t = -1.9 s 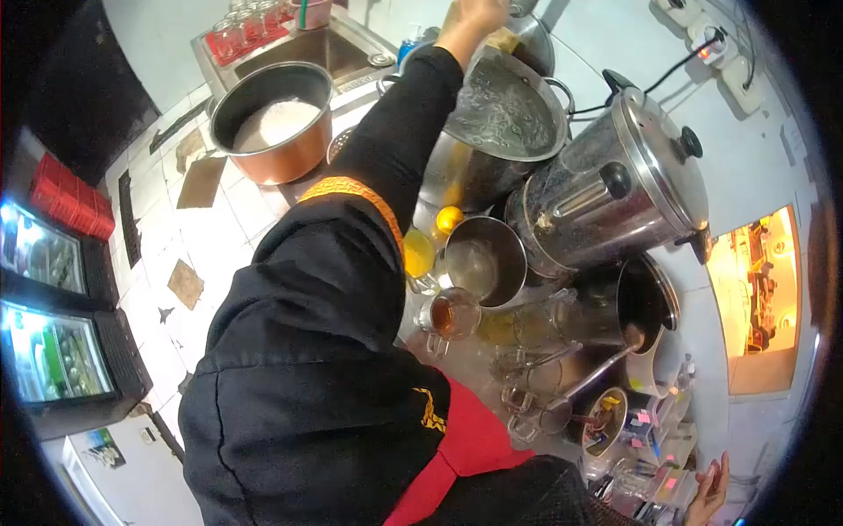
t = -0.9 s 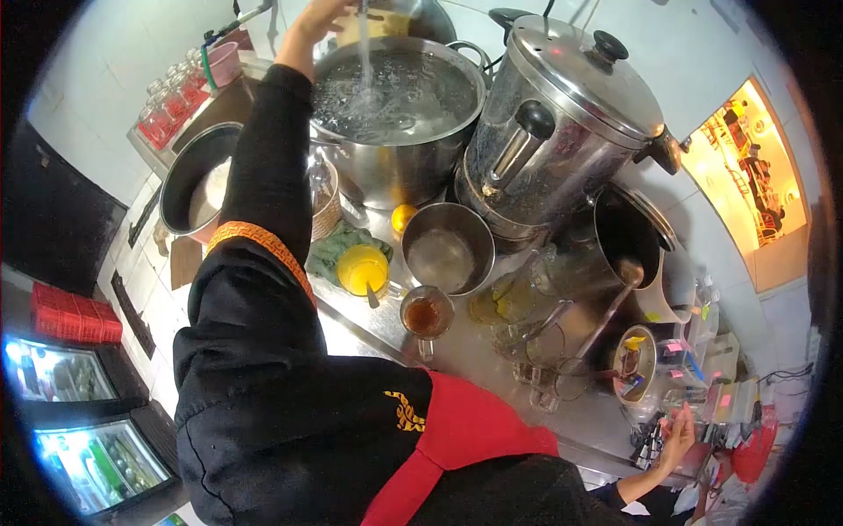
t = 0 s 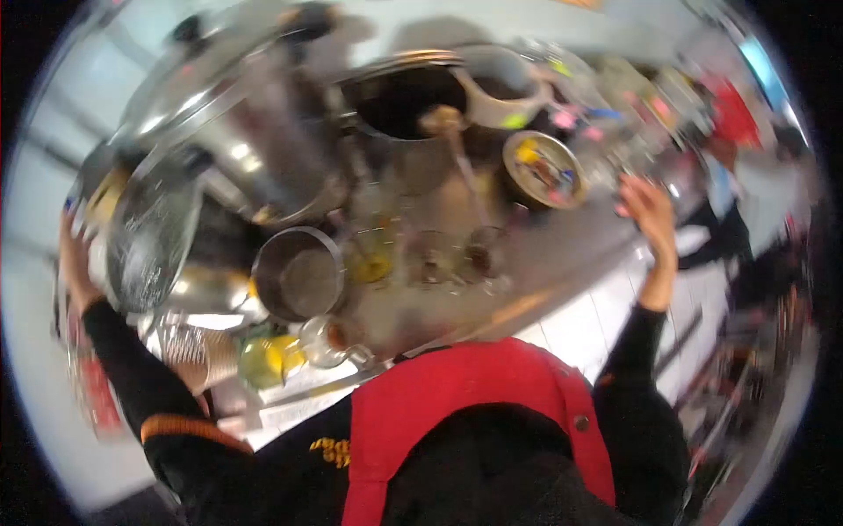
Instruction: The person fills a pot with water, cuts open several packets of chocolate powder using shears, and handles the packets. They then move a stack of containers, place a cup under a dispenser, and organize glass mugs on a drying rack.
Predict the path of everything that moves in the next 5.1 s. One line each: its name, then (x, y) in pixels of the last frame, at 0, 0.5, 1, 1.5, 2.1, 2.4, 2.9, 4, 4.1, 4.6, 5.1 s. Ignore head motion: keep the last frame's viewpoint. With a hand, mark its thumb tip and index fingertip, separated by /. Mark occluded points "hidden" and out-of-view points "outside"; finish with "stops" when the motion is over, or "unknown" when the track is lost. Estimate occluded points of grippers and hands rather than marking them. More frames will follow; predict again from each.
clear glass mug: (609, 164) (609, 164) (609, 164) (625, 141) (602, 143) (576, 146) (568, 151) stops
black-handled scissors: hidden (611, 203) (611, 203) (611, 203) (611, 203) (611, 203) (611, 203) (611, 203) (611, 203) (607, 202) (680, 179)
chocolate powder packets: (642, 198) (642, 198) (642, 198) (642, 198) (642, 198) (642, 198) (638, 204) (664, 217) (663, 223) (653, 237) (678, 212)
left hand: (65, 217)/(68, 206) (64, 203)/(73, 193) (54, 279)/(48, 256) (644, 192)/(626, 180) (629, 201)/(625, 199) (624, 196)/(618, 192) (646, 201)/(641, 200) (690, 214)/(686, 212) (688, 216)/(684, 218) (674, 234)/(670, 234) (703, 196)/(698, 199)
right hand: (627, 192)/(624, 179) (644, 252)/(643, 244) (633, 222)/(634, 220) (634, 153)/(637, 149) (625, 162)/(622, 166) (610, 167)/(607, 166) (640, 183)/(640, 169) (684, 185)/(681, 186) (678, 188)/(672, 184) (625, 205)/(621, 198) (689, 189)/(684, 187)

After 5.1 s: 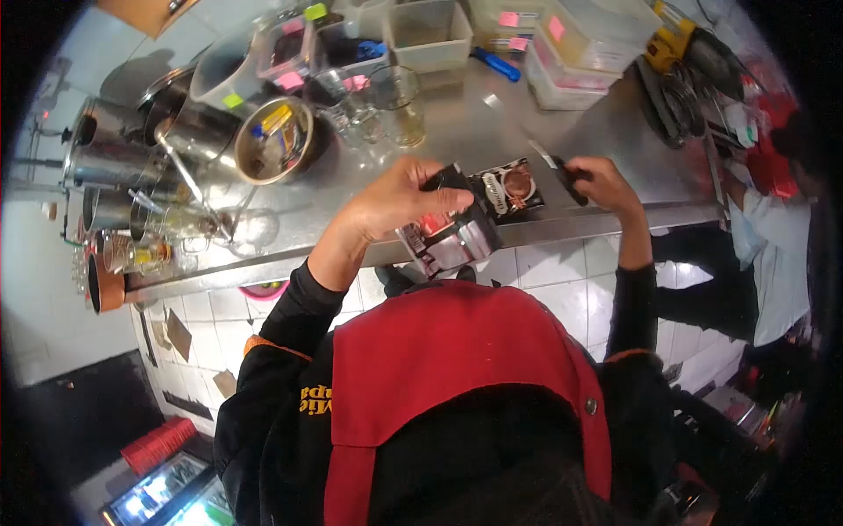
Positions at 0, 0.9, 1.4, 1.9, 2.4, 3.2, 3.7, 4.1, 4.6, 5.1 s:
black-handled scissors: (558, 166) (586, 234) (578, 221) (570, 212) (616, 142) (592, 230) (577, 211) (575, 213) (569, 208) (594, 148)
chocolate powder packets: (450, 224) (526, 198) (516, 188) (519, 188) (546, 183) (518, 150) (519, 165) (517, 164) (521, 175) (537, 187)
left hand: (469, 205)/(468, 207) (536, 167)/(537, 162) (524, 167)/(528, 152) (534, 178)/(533, 164) (575, 144)/(576, 109) (498, 152)/(514, 124) (519, 158)/(537, 130) (515, 158)/(533, 129) (523, 171)/(541, 136) (549, 165)/(547, 94)
right hand: (575, 190)/(568, 183) (588, 264)/(580, 245) (576, 249)/(583, 244) (569, 241)/(569, 234) (580, 163)/(591, 149) (592, 269)/(593, 248) (574, 236)/(575, 222) (575, 238)/(581, 235) (563, 230)/(569, 226) (554, 176)/(565, 159)

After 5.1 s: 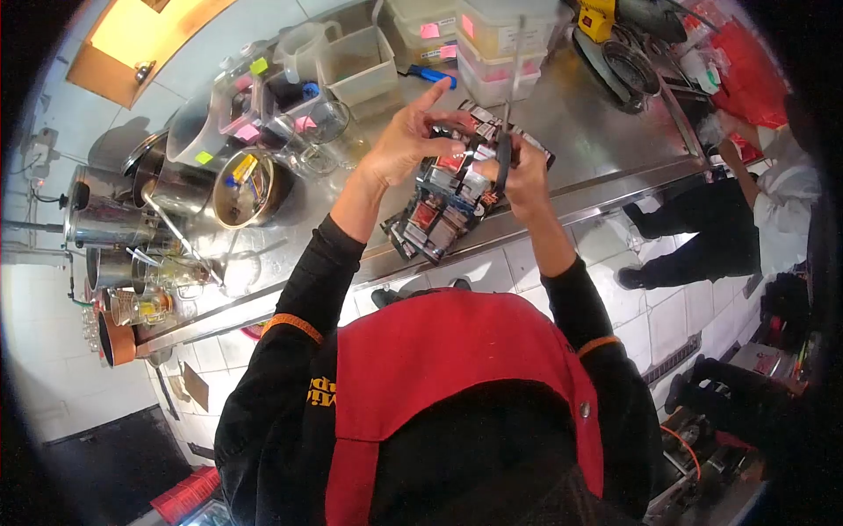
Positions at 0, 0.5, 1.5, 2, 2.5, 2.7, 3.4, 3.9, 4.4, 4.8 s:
black-handled scissors: (507, 125) (594, 103) (517, 193) (500, 188) (505, 150) (510, 115) (639, 111) (564, 201) (534, 197) (521, 189)
chocolate powder packets: (454, 178) (465, 168) (425, 163) (442, 171) (462, 168) (476, 162) (473, 170) (436, 160) stops
left hand: (460, 153)/(452, 89) (433, 204)/(446, 182) (423, 140)/(430, 92) (441, 163)/(449, 97) (456, 149)/(440, 71) (464, 139)/(447, 64) (445, 175)/(449, 170) (426, 136)/(424, 105) (424, 145)/(421, 106) (423, 150)/(420, 108)
right hand: (474, 164)/(485, 145) (560, 122)/(572, 124) (525, 225)/(527, 213) (509, 217)/(517, 211) (494, 199)/(501, 184) (482, 165)/(496, 142) (604, 122)/(620, 118) (583, 244)/(572, 226) (558, 235)/(544, 221) (550, 224)/(526, 208)

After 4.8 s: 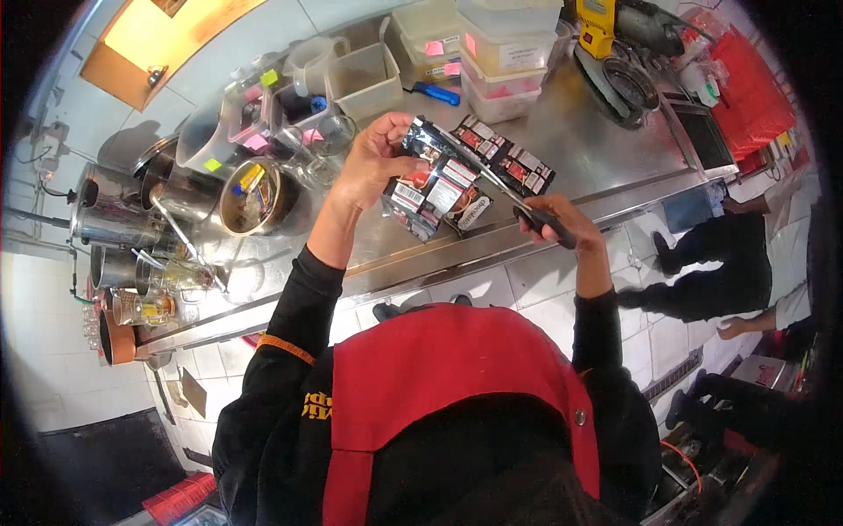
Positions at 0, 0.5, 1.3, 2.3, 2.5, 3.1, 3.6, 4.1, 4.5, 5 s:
black-handled scissors: (519, 204) (515, 206) (503, 199) (565, 173) (559, 157) (565, 163) stops
chocolate powder packets: (432, 178) (435, 171) (449, 178) (418, 130) (425, 125) (552, 150) (644, 118) (585, 117) (440, 143) (391, 204)
left hand: (424, 165)/(421, 124) (424, 160)/(425, 119) (444, 173)/(440, 106) (394, 118)/(384, 88) (398, 120)/(387, 94) (549, 87)/(522, 59) (636, 113)/(634, 115) (580, 100)/(572, 94) (400, 132)/(425, 101) (378, 182)/(388, 168)
right hand: (545, 236)/(523, 222) (530, 234)/(524, 226) (519, 219)/(509, 211) (568, 190)/(585, 184) (556, 172)/(571, 164) (566, 135)/(562, 124) (658, 115)/(649, 110) (592, 99)/(593, 102) (509, 102)/(513, 99) (445, 166)/(461, 158)

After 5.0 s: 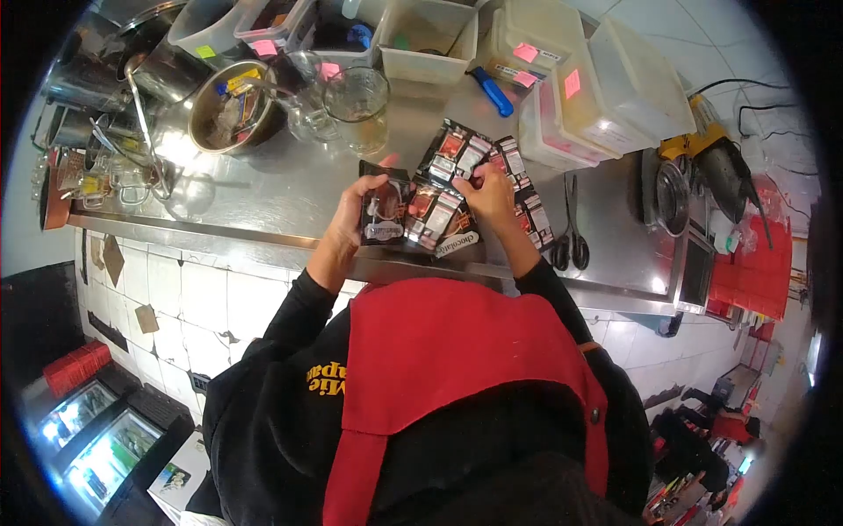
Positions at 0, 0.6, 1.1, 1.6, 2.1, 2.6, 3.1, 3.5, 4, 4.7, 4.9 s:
black-handled scissors: (570, 233) (570, 233) (570, 233) (570, 233) (570, 233) (570, 233) (570, 233) (570, 233) (560, 239) (467, 124) (470, 136)
chocolate powder packets: (383, 205) (393, 215) (420, 219) (411, 254) (415, 227) (420, 236) (400, 248) (409, 237) (423, 242) (402, 245) (401, 245)
left hand: (382, 177)/(400, 157) (384, 184)/(411, 169) (352, 183)/(410, 151) (358, 237)/(423, 191) (364, 189)/(425, 176) (368, 191)/(433, 180) (338, 219)/(409, 188) (338, 209)/(400, 186) (354, 204)/(441, 186) (326, 219)/(400, 189) unknown
right hand: (459, 181)/(479, 181) (457, 186)/(455, 174) (462, 179)/(448, 182) (509, 206)/(540, 171) (525, 171)/(521, 165) (470, 199)/(444, 188) (455, 166)/(476, 157) (446, 184)/(455, 154) (556, 252)/(573, 241) (443, 177)/(474, 156) (422, 222)/(447, 189)

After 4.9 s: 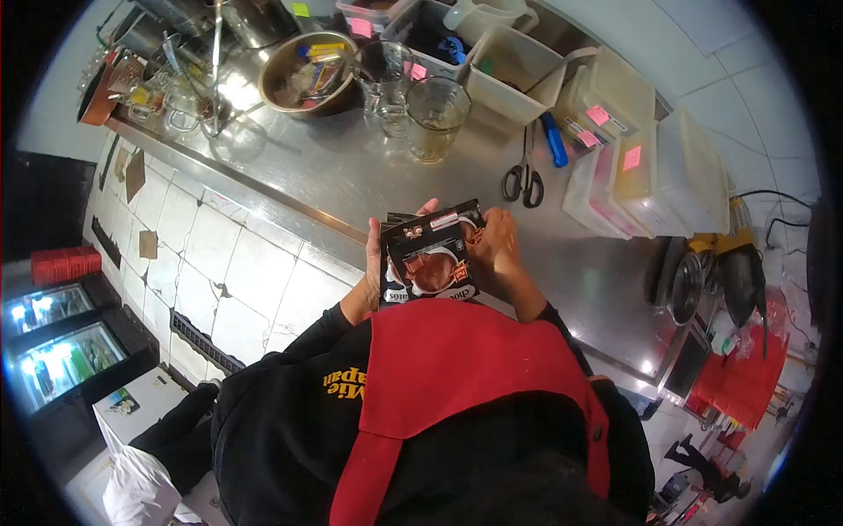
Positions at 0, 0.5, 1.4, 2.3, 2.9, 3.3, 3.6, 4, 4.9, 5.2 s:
chocolate powder packets: (429, 258) (445, 254) (513, 272) (641, 304) (702, 285) (687, 281) (685, 283) (738, 214) (685, 142) (679, 135)
right hand: (456, 243)/(489, 219) (497, 248)/(499, 214) (524, 307)/(515, 279) (643, 325)/(643, 302) (689, 301)/(690, 258) (677, 292)/(672, 265) (694, 300)/(694, 274) (748, 221)/(746, 206) (677, 139)/(717, 136) (666, 146)/(700, 128)

